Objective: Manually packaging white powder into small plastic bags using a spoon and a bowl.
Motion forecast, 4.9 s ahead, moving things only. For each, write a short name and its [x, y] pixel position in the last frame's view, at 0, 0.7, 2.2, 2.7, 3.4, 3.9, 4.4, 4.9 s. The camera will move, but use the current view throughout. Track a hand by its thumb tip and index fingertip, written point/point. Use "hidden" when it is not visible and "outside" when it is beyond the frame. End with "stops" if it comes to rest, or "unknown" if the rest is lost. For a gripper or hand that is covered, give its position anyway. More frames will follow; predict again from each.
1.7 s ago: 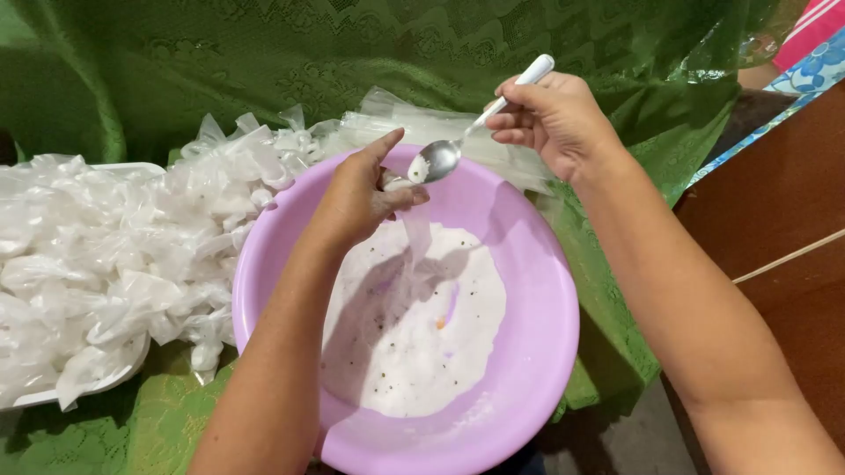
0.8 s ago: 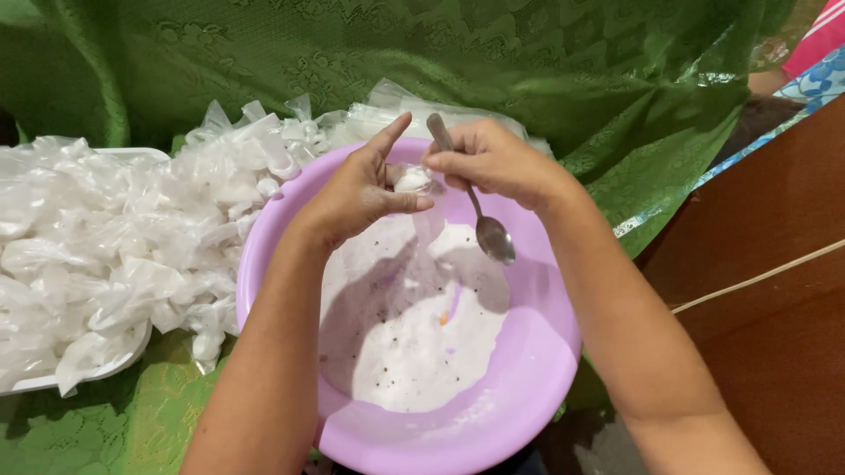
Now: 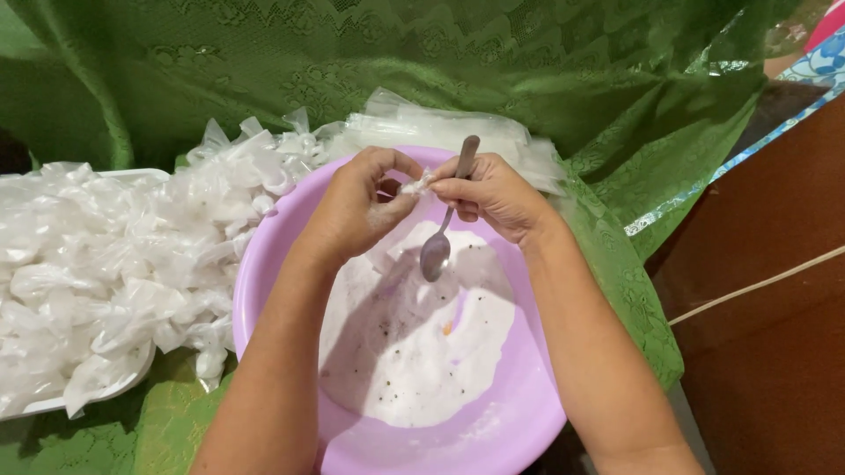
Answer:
metal spoon: [450, 210] [451, 218] [472, 154] [516, 119] [526, 117] [524, 120] [505, 102] [505, 151]
small clear plastic bag: [411, 218] [411, 221] [386, 242] [387, 229] [398, 235] [397, 236] [400, 227] [400, 227]
left hand: [413, 196]/[418, 176] [416, 192]/[407, 181] [399, 210]/[397, 163] [382, 193]/[404, 111] [410, 190]/[418, 111] [413, 194]/[416, 106] [407, 192]/[418, 109] [394, 211]/[391, 134]
right hand: [431, 188]/[427, 179] [426, 206]/[413, 185] [502, 121]/[483, 136] [555, 68]/[545, 97] [566, 63]/[553, 94] [560, 62]/[548, 96] [521, 38]/[519, 79] [522, 101]/[511, 124]

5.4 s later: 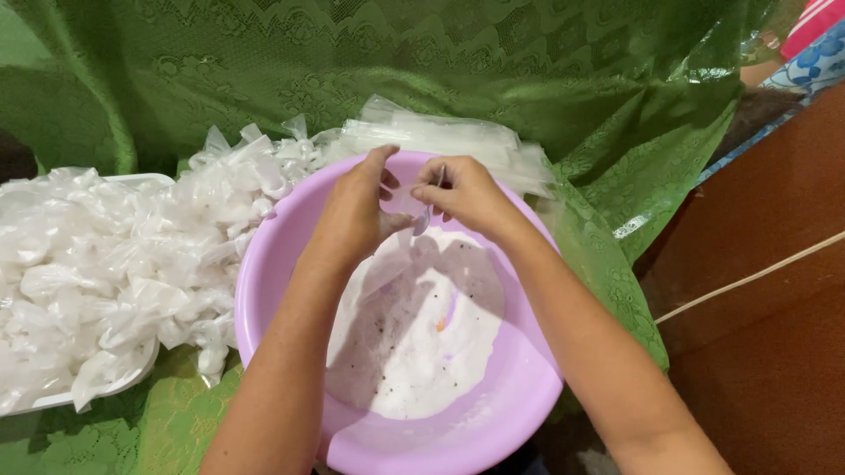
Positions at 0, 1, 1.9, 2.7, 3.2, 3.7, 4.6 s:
metal spoon: [432, 201] [465, 177] [545, 97] [527, 112] [410, 205] [482, 133] [530, 126]
small clear plastic bag: [391, 251] [388, 223] [410, 230] [410, 229] [365, 230] [385, 229] [395, 230]
left hand: [409, 227]/[397, 151] [400, 206]/[391, 178] [431, 205]/[422, 167] [432, 208]/[419, 167] [368, 214]/[354, 172] [386, 214]/[370, 177] [410, 199]/[397, 167]
right hand: [417, 195]/[416, 190] [488, 137]/[469, 152] [608, 24]/[578, 59] [592, 51]/[524, 88] [417, 179]/[410, 191] [528, 84]/[510, 107] [551, 54]/[542, 78]

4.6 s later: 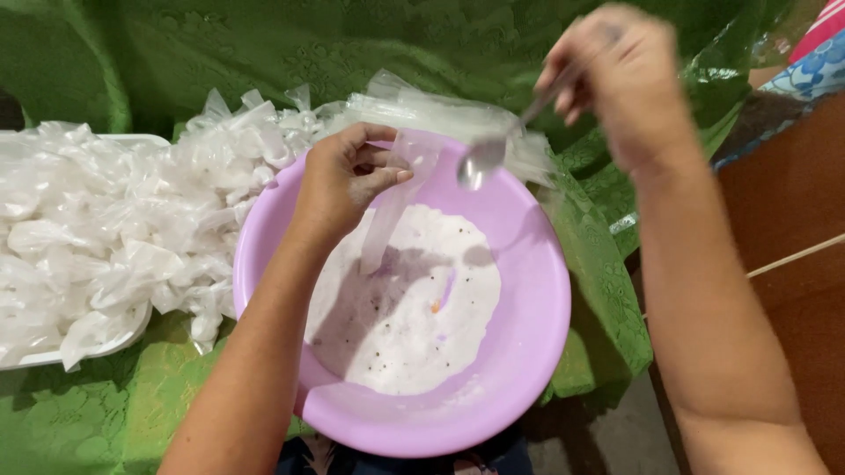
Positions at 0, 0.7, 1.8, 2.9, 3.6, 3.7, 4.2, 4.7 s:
metal spoon: [535, 108] [417, 274] stops
small clear plastic bag: [392, 205] [411, 156] [360, 169] [382, 173] hidden hidden hidden hidden
small clear plastic bag: hidden hidden hidden hidden hidden hidden [407, 85] [410, 169]
left hand: [410, 174]/[398, 140] [422, 175]/[422, 177] [350, 168]/[339, 164] [388, 173]/[388, 186] [378, 89]/[389, 106] [403, 104]/[391, 102] [394, 70]/[389, 71] [376, 121]/[388, 111]
right hand: [563, 31]/[553, 56] [438, 95]/[437, 97] [404, 169]/[405, 195] [395, 180]/[392, 176] [458, 311]/[459, 297] [463, 308]/[463, 294] [460, 298]/[456, 290] [384, 178]/[396, 181]

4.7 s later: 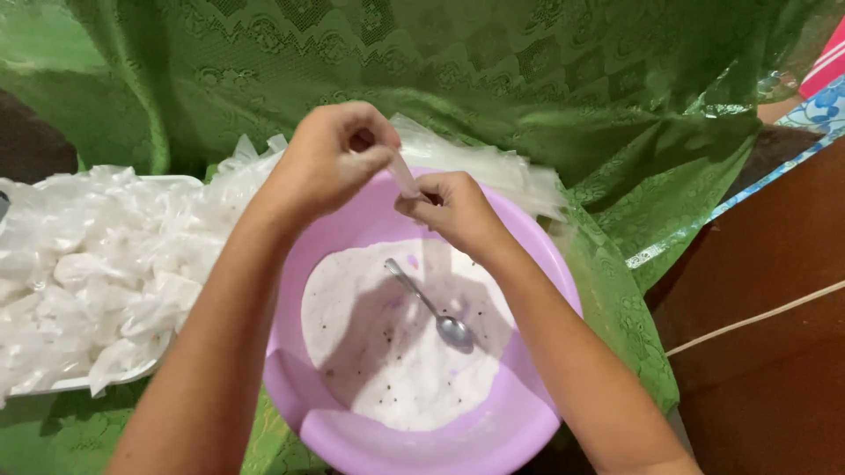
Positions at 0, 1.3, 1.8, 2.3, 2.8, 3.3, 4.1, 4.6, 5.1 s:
metal spoon: [429, 305] [413, 298] [418, 276] [450, 246] [526, 131] [517, 105] [454, 280] [511, 195] [495, 132]
small clear plastic bag: [417, 201] [393, 245] [400, 249] [392, 247] [399, 253] [414, 247] [388, 248] [393, 258] [390, 260]
left hand: [385, 157]/[397, 148] [394, 210]/[373, 206] [417, 221]/[394, 223] [407, 217]/[397, 184] [424, 231]/[409, 188] [436, 232]/[422, 185] [425, 226]/[414, 178] [423, 230]/[422, 187] [425, 222]/[415, 182]
right hand: [393, 208]/[405, 211] [406, 281]/[410, 286] [406, 254]/[405, 238] [460, 204]/[455, 211] [557, 85]/[548, 95] [549, 52]/[539, 64] [449, 248]/[451, 251] [536, 156]/[527, 163] [525, 81]/[519, 91]

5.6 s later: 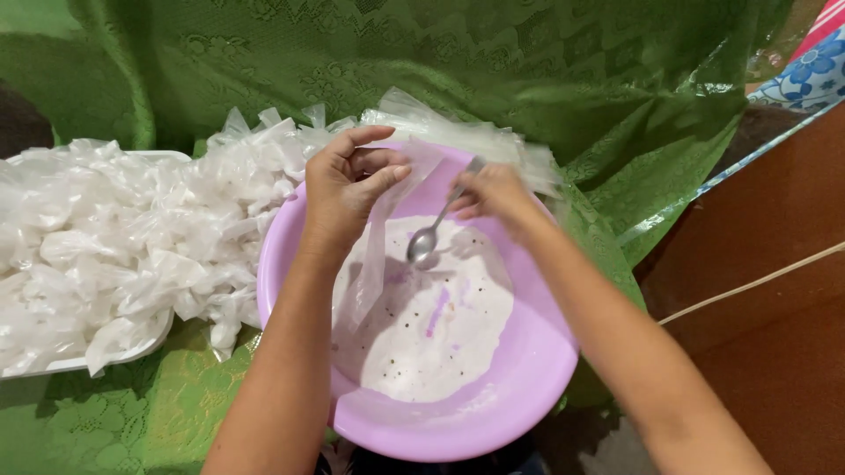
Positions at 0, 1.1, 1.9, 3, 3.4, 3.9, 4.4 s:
metal spoon: [445, 210] [495, 79] [453, 314] stops
small clear plastic bag: [376, 235] [384, 233] [391, 220] [367, 167] [394, 190] [396, 176] hidden
left hand: [412, 172]/[393, 128] [418, 179]/[404, 141] [409, 166]/[394, 130] [354, 154]/[350, 152] [392, 195]/[400, 184] [404, 179]/[397, 175] [359, 130]/[331, 118]
right hand: [454, 180]/[454, 191] [532, 23]/[521, 38] [418, 190]/[419, 176] [422, 174]/[414, 170] [413, 155]/[408, 148] [408, 183]/[409, 182] [425, 212]/[408, 210]

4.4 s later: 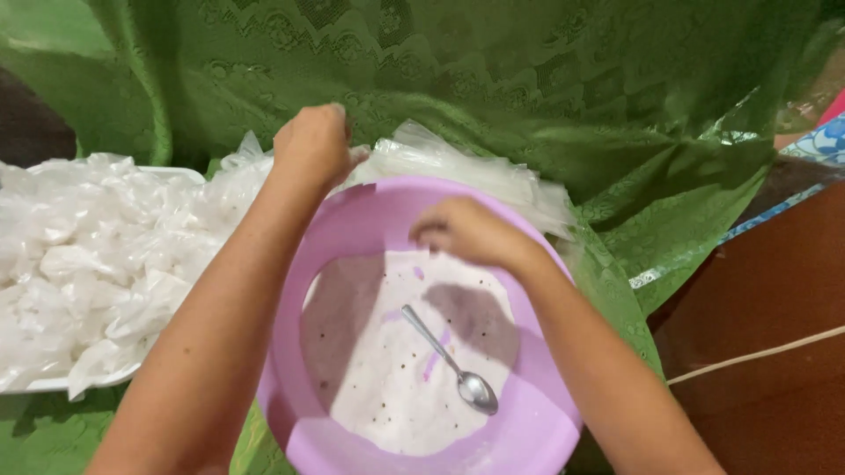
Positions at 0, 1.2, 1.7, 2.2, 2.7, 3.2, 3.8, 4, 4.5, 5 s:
metal spoon: [449, 359] [449, 359] [448, 351] [408, 295] [508, 223] [540, 145] [551, 151] [555, 136] [565, 142] [567, 164]
small clear plastic bag: hidden [451, 226] [413, 238] [361, 215] [403, 210] [423, 232] [443, 283] [446, 282] [476, 284] [426, 282]
left hand: [368, 157]/[341, 144] [424, 244]/[439, 187] [415, 213]/[422, 219] [408, 218]/[388, 197] [418, 232]/[392, 203] [429, 225]/[425, 212] [453, 255]/[449, 262] [463, 249]/[456, 249] [522, 259]/[474, 247] [450, 246]/[445, 224]
right hand: [427, 246]/[410, 242] [436, 196]/[440, 198] [435, 334]/[440, 328] [411, 264]/[409, 274] [532, 184]/[518, 194] [572, 100]/[559, 110] [581, 109]/[566, 122] [585, 98]/[573, 108] [594, 114]/[579, 122] [596, 127]/[582, 138]

